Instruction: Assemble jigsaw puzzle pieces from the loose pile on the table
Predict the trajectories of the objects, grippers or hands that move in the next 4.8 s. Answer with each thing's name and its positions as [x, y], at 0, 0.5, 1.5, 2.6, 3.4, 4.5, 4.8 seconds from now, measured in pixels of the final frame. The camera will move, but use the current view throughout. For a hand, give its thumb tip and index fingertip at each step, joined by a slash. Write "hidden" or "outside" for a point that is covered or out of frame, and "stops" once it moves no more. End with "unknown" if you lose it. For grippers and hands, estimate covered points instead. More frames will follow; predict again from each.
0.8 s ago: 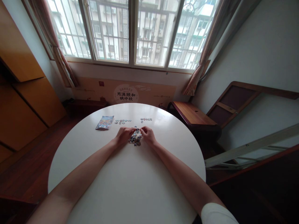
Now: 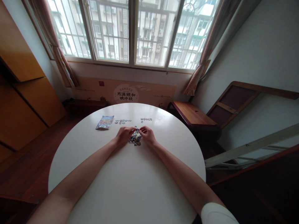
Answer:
small jigsaw puzzle piece: [138, 130] [139, 130] [145, 129] [145, 123] stops
right hand: [139, 131]/[139, 131] [140, 131]/[139, 131] [147, 131]/[146, 130] [145, 127]/[144, 123] [145, 126]/[144, 123] [151, 123]/[150, 121] [142, 130]/[141, 129]

